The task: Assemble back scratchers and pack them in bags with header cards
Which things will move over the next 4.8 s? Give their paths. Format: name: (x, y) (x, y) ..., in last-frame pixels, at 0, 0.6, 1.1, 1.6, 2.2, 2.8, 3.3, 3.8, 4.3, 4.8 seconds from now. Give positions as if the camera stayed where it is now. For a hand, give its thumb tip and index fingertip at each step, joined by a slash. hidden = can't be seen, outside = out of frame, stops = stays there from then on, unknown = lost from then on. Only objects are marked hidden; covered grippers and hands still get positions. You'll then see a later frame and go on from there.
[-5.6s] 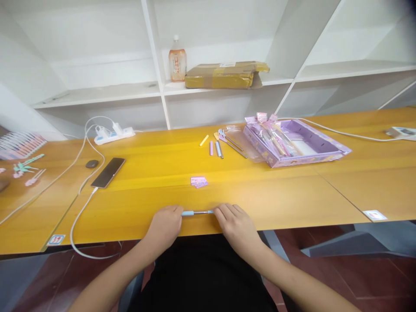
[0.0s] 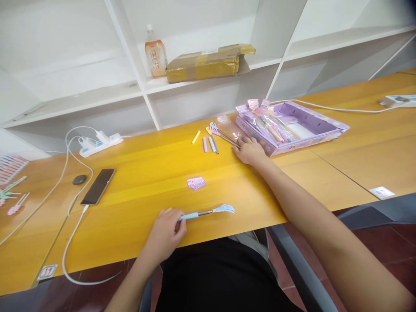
blue telescopic back scratcher: (202, 213) (198, 207) (158, 150) (169, 154) (194, 147) (183, 170) (181, 172) (168, 173) (166, 172) (158, 172)
clear plastic bag: (231, 129) (237, 100) (136, 141) (159, 169) (126, 163) (116, 166) (127, 160) (118, 165) (134, 164) (128, 166)
left hand: (182, 219)/(182, 226) (180, 216)/(183, 216) (171, 164)/(176, 162) (177, 176)/(181, 182) (149, 162)/(157, 166) (131, 160)/(139, 161) (158, 163)/(160, 164) (140, 160)/(145, 160) (155, 162)/(160, 165) (142, 161)/(147, 161)
right hand: (233, 146)/(237, 142) (233, 138)/(241, 120) (182, 180)/(167, 158) (185, 169)/(181, 165) (194, 161)/(195, 161) (190, 170)/(192, 174) (187, 174)/(190, 177) (187, 184)/(181, 176) stops

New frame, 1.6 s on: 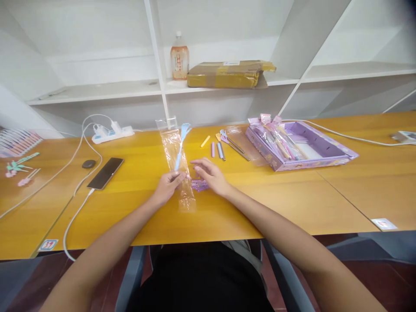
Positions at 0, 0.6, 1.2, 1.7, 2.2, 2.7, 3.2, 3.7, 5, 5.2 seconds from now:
blue telescopic back scratcher: (180, 152) (205, 149) (190, 169) (188, 172) (176, 170) (175, 169) (167, 167) (169, 161) (175, 163) (175, 162)
clear plastic bag: (177, 163) (146, 152) (132, 155) (149, 149) (136, 153) (153, 154) (144, 156) (166, 158) (171, 156) (171, 158)
left hand: (186, 174)/(187, 181) (161, 156)/(166, 162) (143, 152)/(150, 154) (168, 159)/(169, 160) (152, 153)/(156, 155) (165, 157)/(170, 161) (153, 155)/(158, 156) (181, 169)/(185, 172) (194, 187)/(191, 176) (194, 186)/(193, 173)
right hand: (195, 168)/(190, 165) (204, 162)/(203, 163) (197, 171)/(197, 175) (193, 174)/(195, 177) (192, 184)/(188, 175) (190, 184)/(186, 173) (191, 184)/(187, 176) (189, 185)/(189, 171) (190, 181)/(194, 176) (190, 181)/(194, 172)

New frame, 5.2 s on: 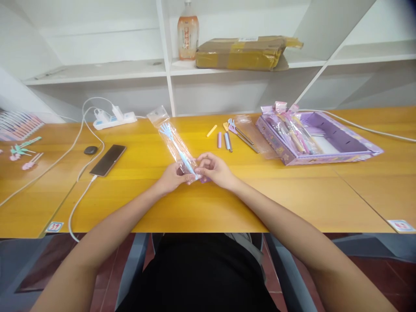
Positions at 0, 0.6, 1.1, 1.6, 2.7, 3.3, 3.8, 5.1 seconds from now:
blue telescopic back scratcher: (179, 151) (187, 157) (190, 195) (193, 207) (196, 223) (196, 226) stops
clear plastic bag: (175, 146) (185, 151) (190, 194) (195, 209) (199, 225) (199, 228) stops
pink-purple header card: (199, 176) (199, 176) (199, 176) (203, 174) (199, 165) (200, 166) (199, 170) (200, 175)
left hand: (198, 176)/(197, 163) (191, 166)/(193, 160) (178, 156)/(173, 160) (183, 155)/(177, 166) (199, 175)/(199, 167) (201, 181)/(202, 171) stops
right hand: (194, 171)/(198, 161) (196, 183)/(198, 181) (200, 209)/(201, 206) (203, 175)/(206, 170) (200, 162)/(205, 163) (199, 163)/(203, 162) (198, 170)/(201, 167) (201, 161)/(203, 166)

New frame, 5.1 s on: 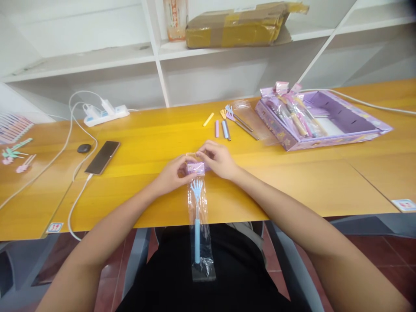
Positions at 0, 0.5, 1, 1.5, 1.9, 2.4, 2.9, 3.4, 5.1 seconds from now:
blue telescopic back scratcher: (197, 219) (199, 217) (199, 215) (196, 200) (190, 155) (297, 95) (296, 105) (295, 116) (295, 116)
clear plastic bag: (200, 220) (201, 218) (201, 217) (197, 200) (185, 151) (297, 89) (296, 101) (294, 113) (294, 113)
pink-purple header card: (196, 168) (196, 166) (193, 162) (188, 152) (159, 124) (304, 55) (291, 72) (280, 87) (280, 87)
metal rod with yellow claw: (239, 126) (239, 126) (239, 126) (239, 126) (239, 126) (239, 126) (239, 126) (239, 126) (197, 118)
left hand: (196, 176)/(196, 165) (196, 174)/(194, 147) (195, 168)/(192, 158) (192, 167)/(189, 155) (169, 142)/(167, 141) (181, 153)/(184, 150) (184, 156)/(187, 154) (184, 157)/(187, 155) (187, 163)/(190, 161)
right hand: (197, 153)/(199, 158) (199, 151)/(199, 160) (191, 165)/(200, 169) (193, 157)/(200, 164) (193, 165)/(192, 158) (297, 110)/(297, 105) (278, 102)/(279, 100) (233, 119)/(235, 122) (193, 124)/(199, 123)

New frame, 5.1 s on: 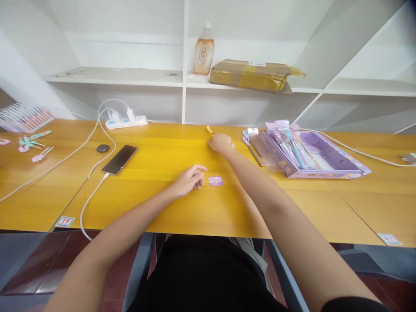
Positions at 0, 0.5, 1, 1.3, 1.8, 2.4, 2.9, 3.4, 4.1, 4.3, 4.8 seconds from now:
metal rod with yellow claw: (217, 137) (225, 181) (277, 185) (279, 196) (274, 200) (278, 202) (277, 203) (273, 211) (261, 214) (258, 215) (252, 216)
yellow handle grip: hidden (218, 191) (213, 211) (212, 212) (213, 213) (212, 213) (212, 213) (213, 217) (208, 218) stops
left hand: (204, 174)/(206, 173) (227, 196)/(225, 200) (214, 215)/(213, 216) (213, 216)/(212, 218) (215, 217)/(216, 216) (213, 216)/(217, 210) (213, 217)/(215, 217) (216, 220)/(217, 218) (209, 220)/(212, 222) stops
right hand: (208, 141)/(212, 141) (221, 209)/(224, 216) (255, 195)/(245, 196) (257, 196)/(245, 203) (253, 197)/(243, 204) (251, 201)/(242, 207) (245, 203)/(234, 214) (295, 196)/(260, 198) (279, 202)/(243, 208) (274, 203)/(240, 209) (267, 204)/(233, 208)

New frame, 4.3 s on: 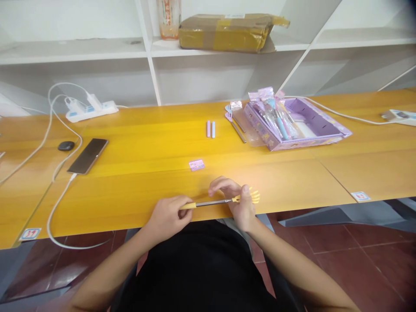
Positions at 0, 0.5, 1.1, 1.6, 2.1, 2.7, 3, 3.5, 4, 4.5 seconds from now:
metal rod with yellow claw: (227, 201) (222, 203) (218, 204) (215, 202) (214, 205) (212, 206) (212, 207) (212, 198) (201, 195) (210, 179)
yellow handle grip: (187, 206) (187, 206) (187, 207) (187, 206) (187, 207) (187, 208) (188, 208) (189, 203) (179, 201) (133, 190)
left hand: (188, 209)/(192, 210) (188, 209)/(191, 210) (188, 210)/(189, 213) (188, 210)/(186, 215) (188, 211)/(189, 213) (189, 212)/(190, 214) (188, 213)/(190, 215) (192, 206)/(194, 205) (182, 206)/(183, 201) (133, 191)/(132, 191)
right hand: (247, 183)/(214, 194) (240, 186)/(208, 195) (235, 188)/(203, 198) (228, 189)/(199, 199) (224, 192)/(195, 200) (219, 194)/(193, 203) (216, 195)/(193, 203) (223, 195)/(202, 180) (219, 193)/(209, 193) (273, 170)/(272, 172)

